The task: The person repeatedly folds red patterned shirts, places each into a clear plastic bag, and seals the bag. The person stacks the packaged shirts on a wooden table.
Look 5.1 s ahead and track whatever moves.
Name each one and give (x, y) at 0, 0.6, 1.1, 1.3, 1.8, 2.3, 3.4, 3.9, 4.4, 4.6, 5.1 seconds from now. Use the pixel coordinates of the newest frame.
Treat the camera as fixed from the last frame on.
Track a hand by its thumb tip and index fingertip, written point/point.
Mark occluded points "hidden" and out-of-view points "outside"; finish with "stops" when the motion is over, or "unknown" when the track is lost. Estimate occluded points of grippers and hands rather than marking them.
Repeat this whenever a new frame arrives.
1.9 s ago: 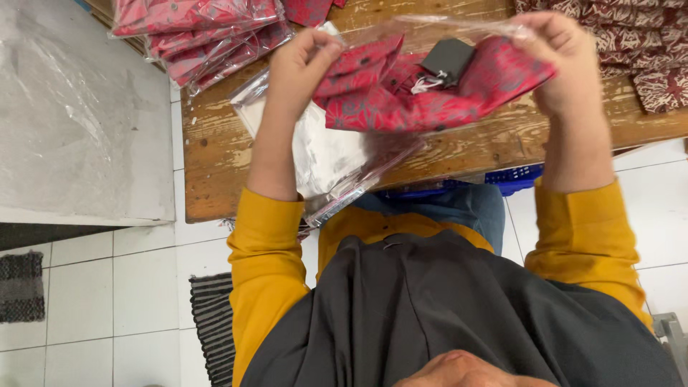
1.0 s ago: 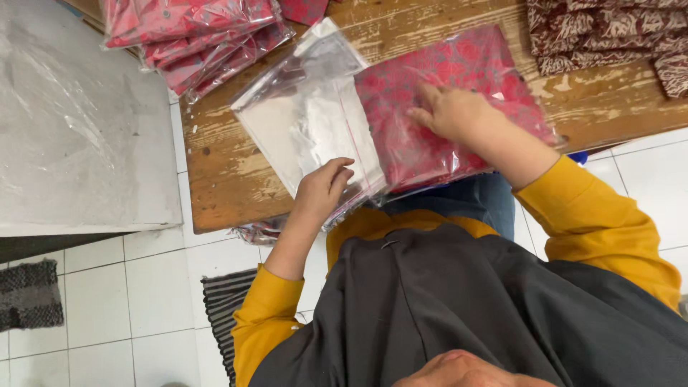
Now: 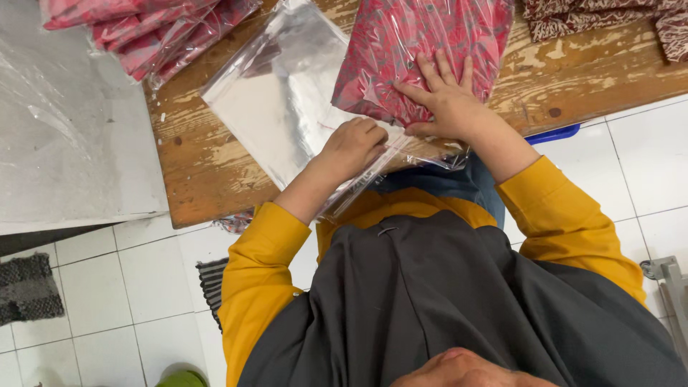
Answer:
red patterned shirt in clear bag: (425, 54) (423, 60) (422, 64) (425, 66) (418, 63) (419, 61) outside (126, 21) stops
red patterned shirt: hidden hidden hidden hidden hidden hidden outside outside outside outside (420, 74)
left hand: (384, 148)/(385, 138) (373, 153)/(376, 147) (372, 152)/(374, 150) (365, 228)/(371, 222) (332, 147)/(330, 139) (337, 123)/(336, 120) outside/(97, 6) outside outside (334, 46)/(335, 4) (316, 117)/(300, 104)
right hand: (410, 136)/(398, 85) (412, 136)/(399, 84) (412, 137)/(400, 86) (412, 136)/(401, 85) (467, 156)/(469, 153) (493, 116)/(492, 119) (354, 150)/(341, 113) (351, 114)/(343, 98) (374, 61)/(367, 52) (498, 6)/outside (446, 138)/(461, 97)

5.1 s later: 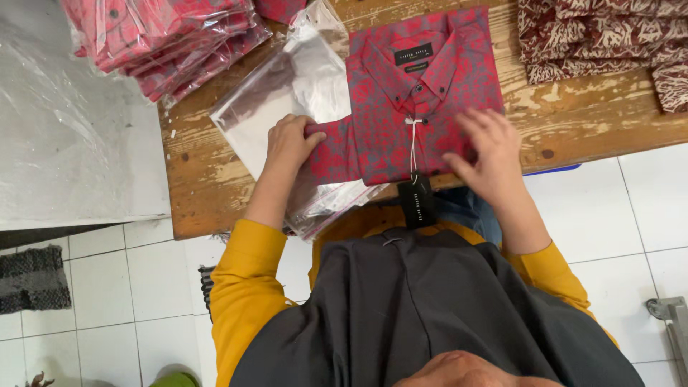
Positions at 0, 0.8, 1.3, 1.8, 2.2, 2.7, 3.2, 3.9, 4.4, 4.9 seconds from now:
red patterned shirt: (425, 97) (429, 97) (426, 98) (436, 106) (435, 102) (435, 104) (418, 98) (193, 184) (351, 183) (414, 199)
clear plastic bag: hidden hidden hidden hidden hidden hidden (297, 139) (321, 137) (316, 81) (360, 86)
left hand: (323, 134)/(309, 121) (372, 137)/(348, 102) (371, 119)/(356, 113) (399, 130)/(369, 84) (426, 148)/(415, 119) (389, 108)/(390, 114) (427, 130)/(413, 130) (222, 239)/(211, 231) (322, 244)/(314, 235) (346, 236)/(343, 234)
right hand: (448, 159)/(463, 121) (442, 187)/(452, 179) (488, 117)/(503, 121) (495, 156)/(512, 161) (449, 150)/(459, 150) (477, 143)/(485, 143) (407, 162)/(411, 160) (359, 149)/(361, 143) (375, 39)/(378, 50) (388, 71)/(386, 67)

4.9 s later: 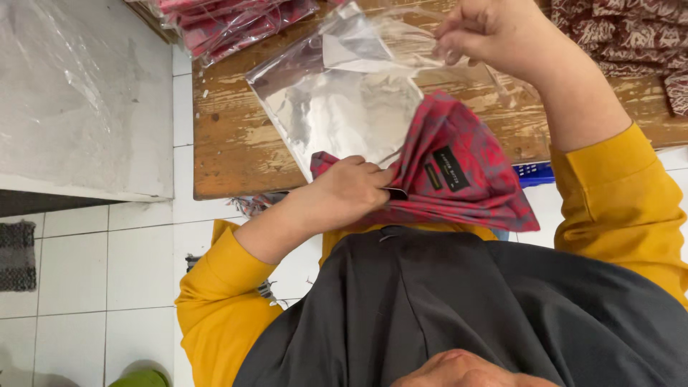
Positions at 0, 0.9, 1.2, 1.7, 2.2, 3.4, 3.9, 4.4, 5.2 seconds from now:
red patterned shirt: (441, 177) (469, 169) (428, 184) (429, 192) (501, 171) (465, 149) (404, 94) (415, 78) (448, 82)
clear plastic bag: (414, 48) (466, 37) (487, 40) (469, 92) outside (452, 38) (450, 21) (507, 31) (494, 51)
left hand: (374, 203)/(370, 201) (399, 181)/(396, 181) (373, 216)/(364, 205) (373, 222)/(365, 212) (442, 170)/(436, 169) (384, 172)/(383, 160) (391, 143)/(379, 141) (408, 133)/(398, 133) (422, 137)/(418, 132)
right hand: (440, 39)/(436, 38) (535, 9)/(529, 5) (530, 80)/(565, 47) (490, 94)/(493, 88) (489, 8)/outside (488, 60)/(490, 37) (490, 59)/(481, 43) (414, 113)/(404, 99) (397, 86)/(389, 52)

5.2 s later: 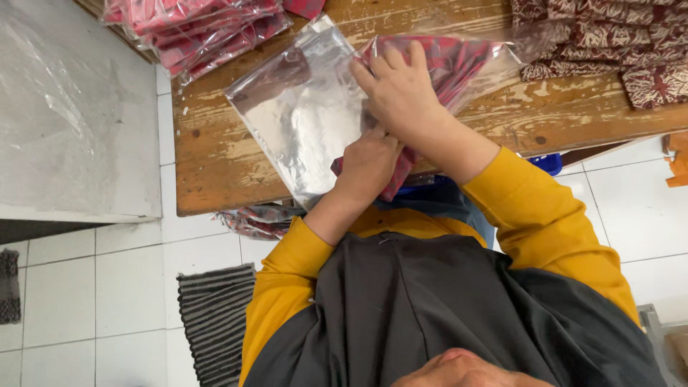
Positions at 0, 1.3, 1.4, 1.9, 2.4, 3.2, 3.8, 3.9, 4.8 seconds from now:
red patterned shirt: (419, 91) (384, 92) (384, 90) (387, 92) (393, 61) (397, 164) (430, 109) (426, 92) (447, 75)
clear plastic bag: (457, 59) (390, 55) (390, 54) (390, 45) (395, 14) (396, 121) (438, 88) (428, 75) (447, 79)
left hand: (400, 145)/(396, 140) (343, 107)/(325, 85) (340, 106)/(327, 87) (344, 93)/(334, 79) outside (332, 179)/(332, 166) (293, 64)/(295, 56) (301, 94)/(304, 86) (388, 152)/(385, 147)
right hand: (370, 98)/(359, 66) (432, 110)/(444, 85) (440, 104)/(445, 91) (430, 98)/(444, 78) (454, 32)/(457, 28) (460, 176)/(461, 175) (599, 24)/(597, 24) (565, 22)/(566, 12) (393, 134)/(392, 92)

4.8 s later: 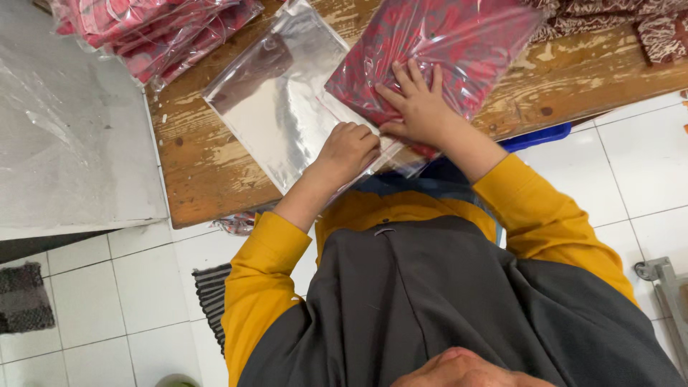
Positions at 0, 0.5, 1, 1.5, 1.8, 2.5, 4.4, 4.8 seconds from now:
red patterned shirt: (435, 59) (425, 52) (425, 51) (416, 55) (417, 64) (404, 90) (123, 7) (123, 7)
clear plastic bag: (435, 65) (425, 60) (425, 59) (419, 58) (421, 61) (406, 88) (128, 9) (128, 9)
red patterned shirt: (261, 9) (261, 9) (261, 9) (261, 9) (261, 9) (261, 9) outside (414, 45)
thin adhesive backing strip: hidden hidden (388, 127) (405, 220) stops
left hand: (378, 151)/(374, 146) (384, 144)/(381, 136) (382, 142)/(384, 140) (346, 151)/(344, 112) (344, 128)/(342, 123) (342, 126)/(338, 110) outside (401, 159)/(426, 132)
right hand: (383, 130)/(377, 83) (407, 126)/(393, 80) (406, 126)/(396, 81) (449, 172)/(439, 144) (485, 123)/(485, 124) (487, 135)/(511, 111) (406, 46)/(405, 35) (515, 59)/(473, 51)

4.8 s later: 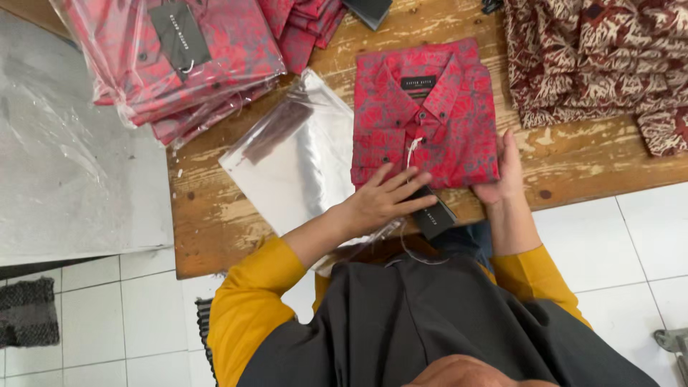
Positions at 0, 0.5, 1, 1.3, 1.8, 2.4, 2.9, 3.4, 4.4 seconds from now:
red patterned shirt: (425, 116) (422, 111) (420, 109) (417, 110) (419, 108) (406, 118) (403, 120) (317, 143) (444, 236)
clear plastic bag: (301, 167) (301, 167) (301, 167) (301, 167) (301, 167) (301, 167) (301, 167) (342, 171) hidden
thin adhesive backing strip: (414, 252) (407, 219) (400, 186) (396, 165) (431, 260) hidden hidden hidden hidden
left hand: (408, 210)/(432, 189) (407, 130)/(421, 114) (413, 190)/(424, 181) (426, 227)/(439, 224) (409, 178)/(415, 167) (370, 129)/(348, 105) (389, 122)/(379, 98) (306, 160)/(306, 164) (372, 260)/(383, 250)
right hand: (513, 129)/(475, 118) (475, 149)/(484, 128) (477, 146)/(492, 122) (475, 148)/(489, 123) (477, 143)/(490, 121) (439, 149)/(441, 136) (421, 145)/(419, 128) (382, 200)/(377, 191) unknown

